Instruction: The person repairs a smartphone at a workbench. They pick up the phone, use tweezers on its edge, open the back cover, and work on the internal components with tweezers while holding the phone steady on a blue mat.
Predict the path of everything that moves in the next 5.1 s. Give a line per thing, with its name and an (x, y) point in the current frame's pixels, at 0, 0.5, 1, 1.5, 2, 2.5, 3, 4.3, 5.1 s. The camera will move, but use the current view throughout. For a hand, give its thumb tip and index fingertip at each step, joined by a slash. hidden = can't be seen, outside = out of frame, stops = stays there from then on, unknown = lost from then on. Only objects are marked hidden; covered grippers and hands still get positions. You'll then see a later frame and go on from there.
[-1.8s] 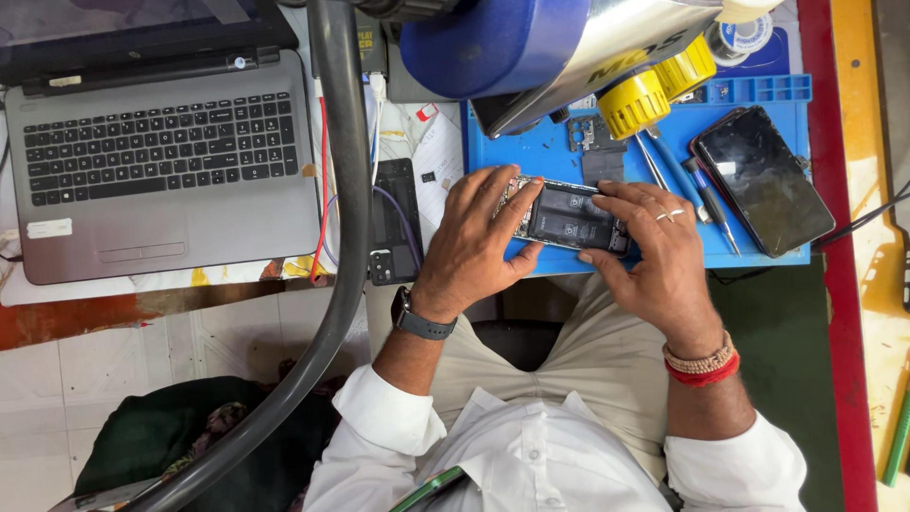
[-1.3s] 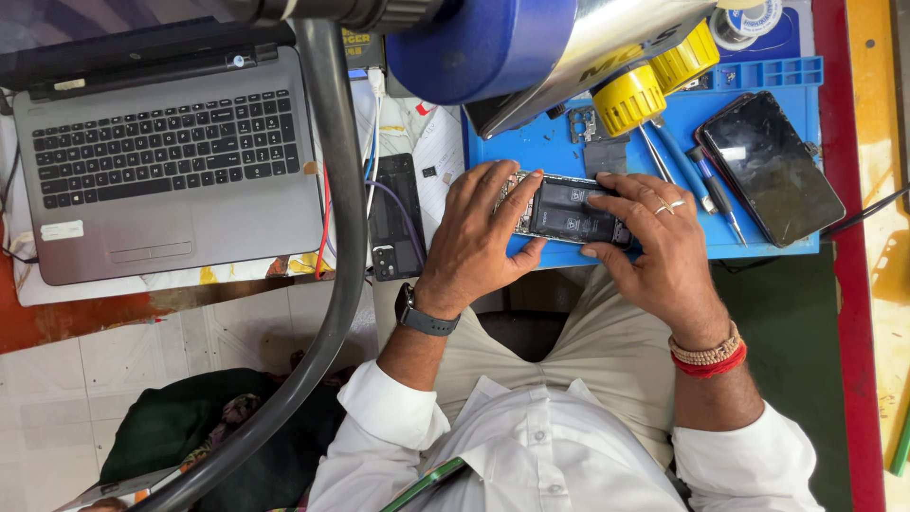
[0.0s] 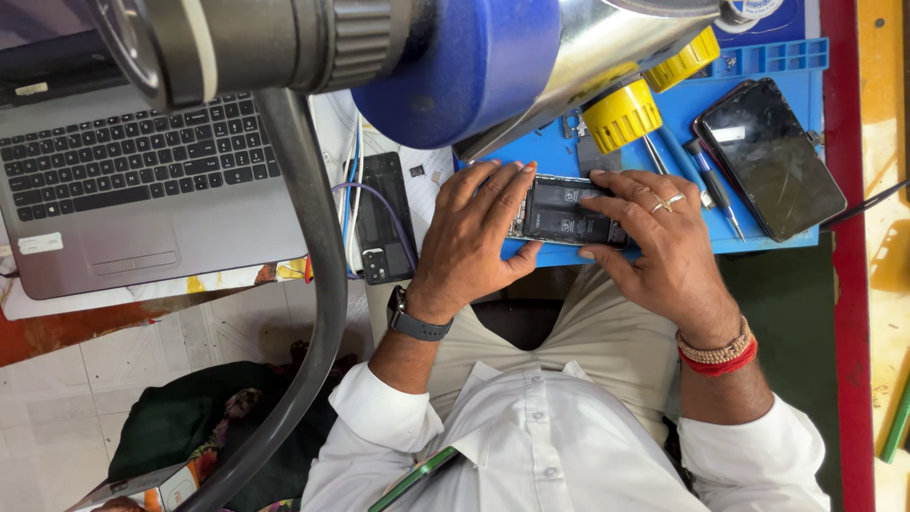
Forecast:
opened smartphone with exposed battery: (566, 210) (568, 224) (552, 232) (549, 231) (540, 226) (534, 224) (539, 235) (559, 249) (572, 240)
left hand: (535, 243)/(531, 167) (535, 252)/(529, 186) (522, 251)/(511, 195) (521, 246)/(509, 189) (518, 242)/(513, 189) (496, 270)/(498, 244) (533, 305)/(487, 258) (599, 293)/(539, 244) (593, 278)/(561, 219)
right hand: (581, 255)/(587, 201) (580, 266)/(599, 201) (556, 279)/(588, 216) (554, 269)/(564, 224) (526, 255)/(542, 203) (526, 254)/(547, 197) (533, 260)/(548, 208) (601, 245)/(597, 210) (619, 202)/(621, 183)

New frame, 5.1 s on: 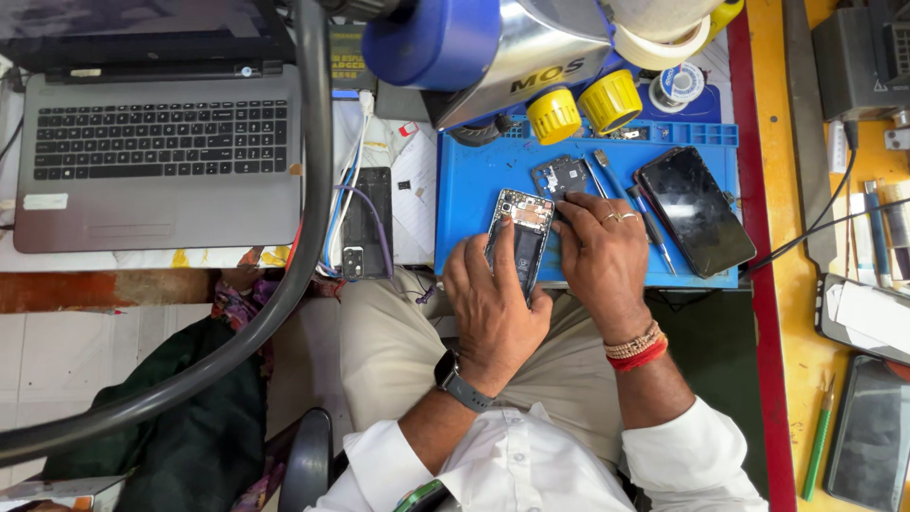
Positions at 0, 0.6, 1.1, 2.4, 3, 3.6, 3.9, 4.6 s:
left hand: (533, 287)/(504, 220) (501, 289)/(510, 197) (492, 285)/(524, 186) (490, 270)/(520, 166) (485, 272)/(523, 172) (489, 271)/(528, 180) (493, 268)/(520, 193) (488, 266)/(517, 202)
right hand: (558, 221)/(560, 204) (566, 226)/(560, 205) (516, 285)/(528, 199) (515, 278)/(539, 187) (540, 250)/(555, 212) (523, 279)/(531, 208) (527, 272)/(534, 203) (526, 269)/(532, 205)

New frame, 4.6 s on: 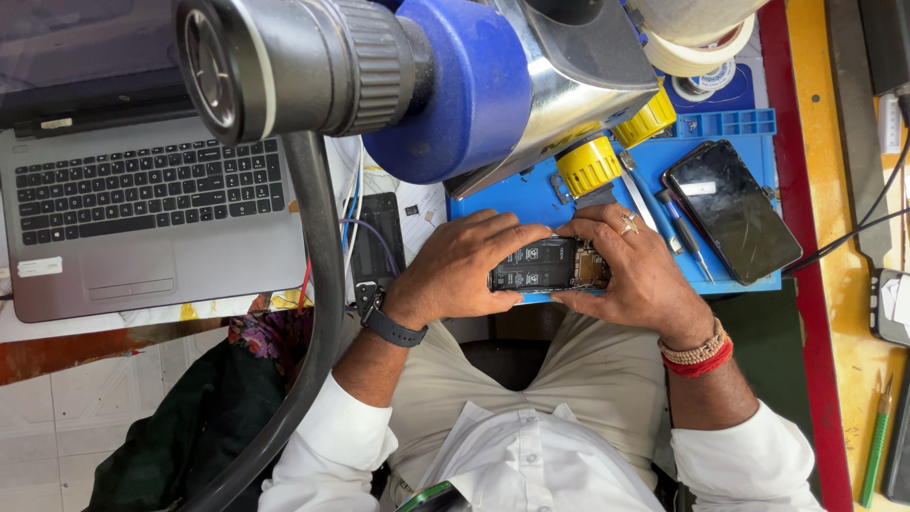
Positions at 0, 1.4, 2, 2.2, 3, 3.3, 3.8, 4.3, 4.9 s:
right hand: (559, 297)/(563, 231) (558, 301)/(557, 231) (559, 302)/(564, 229) (559, 304)/(565, 228) (542, 180)/(544, 168) (529, 181)/(535, 141) (550, 190)/(552, 184) (586, 232)/(587, 231) (566, 231)/(566, 235)

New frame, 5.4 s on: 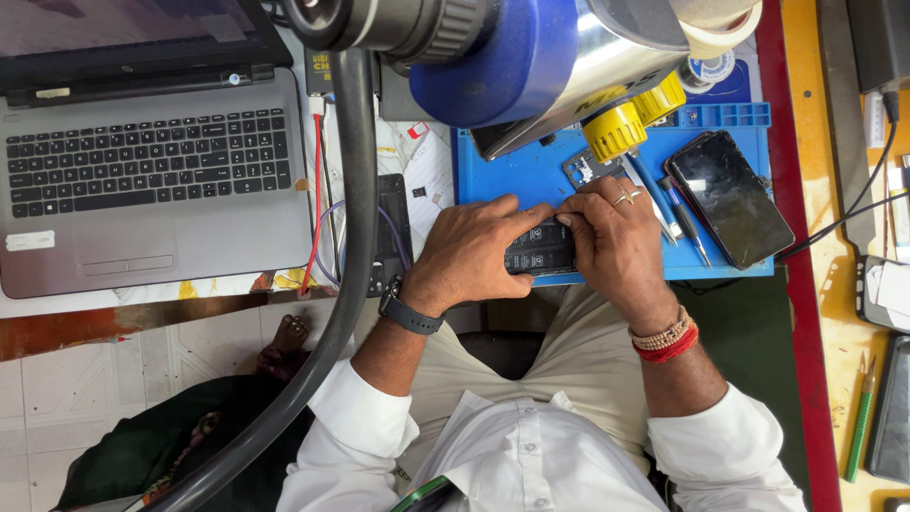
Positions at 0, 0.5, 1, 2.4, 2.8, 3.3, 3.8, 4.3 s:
opened smartphone with exposed battery: (540, 246) (540, 245) (554, 226) (551, 253) (558, 261) (554, 254) stops
left hand: (524, 278)/(545, 209) (525, 279)/(545, 207) (527, 265)/(548, 193) (529, 287)/(552, 214) stops
right hand: (565, 215)/(565, 212) (563, 214)/(566, 212) (564, 187)/(576, 179) (580, 236)/(588, 231) (555, 281)/(577, 291) (548, 266)/(571, 281) (543, 258)/(556, 264) (518, 320)/(527, 331)

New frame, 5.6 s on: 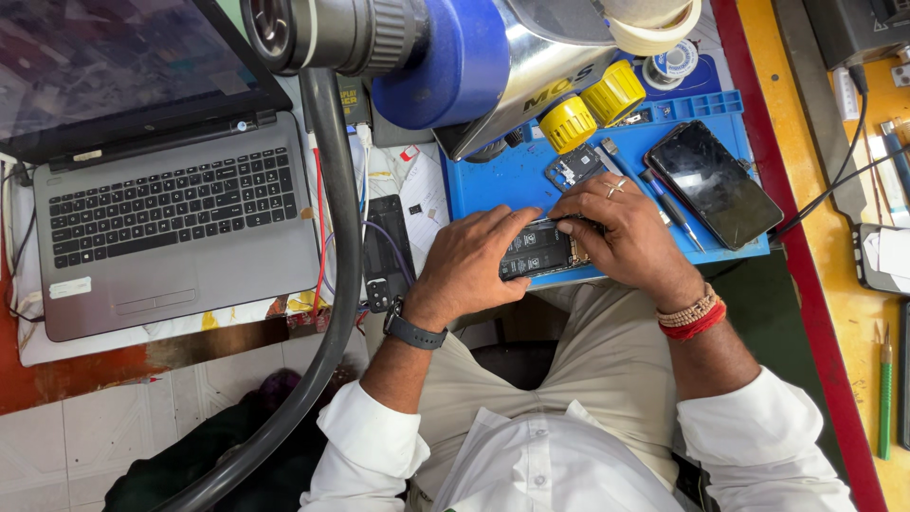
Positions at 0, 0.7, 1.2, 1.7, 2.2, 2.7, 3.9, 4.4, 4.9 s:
metal tweezers: (616, 169) (616, 169) (616, 169) (616, 169) (616, 169) (616, 169) (645, 187) (601, 209) (599, 206)
left hand: (522, 278)/(534, 210) (522, 279)/(548, 213) (524, 272)/(554, 216) (516, 262)/(547, 204) (518, 265)/(544, 199) (525, 285)/(527, 210) stops
right hand: (562, 228)/(557, 215) (564, 230)/(568, 213) (568, 234)/(568, 216) (565, 228)/(563, 205) (568, 221)/(577, 194) (664, 202)/(672, 195) (622, 203)/(643, 183) (580, 217)/(614, 199) (578, 213)/(613, 196)

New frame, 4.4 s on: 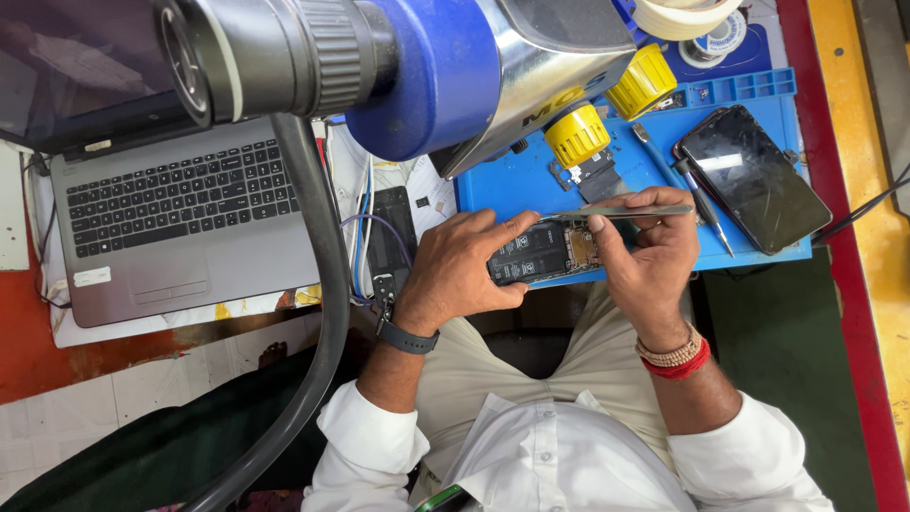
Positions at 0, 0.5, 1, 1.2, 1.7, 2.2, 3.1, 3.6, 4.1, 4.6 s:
opened smartphone with exposed battery: (542, 252) (542, 251) (541, 250) (540, 250) (543, 249) (543, 250) (546, 251) (549, 232) (546, 228) (545, 251)
metal tweezers: (620, 212) (619, 208) (615, 208) (614, 206) (613, 203) (616, 203) (630, 229) (557, 219) (585, 216) (615, 212)
left hand: (520, 288)/(536, 213) (518, 287)/(536, 212) (519, 287)/(535, 212) (519, 286)/(536, 211) (518, 287)/(534, 212) (518, 286)/(536, 211) (521, 289)/(535, 217) (530, 263)/(544, 192) (527, 261)/(542, 192) (532, 284)/(538, 212)
right hand: (597, 219)/(636, 201) (595, 215)/(635, 198) (591, 214)/(630, 197) (591, 213)/(629, 195) (593, 210)/(630, 191) (595, 210)/(635, 192) (612, 216)/(605, 213) (556, 188)/(559, 190) (530, 193)/(541, 192) (629, 190)/(635, 194)

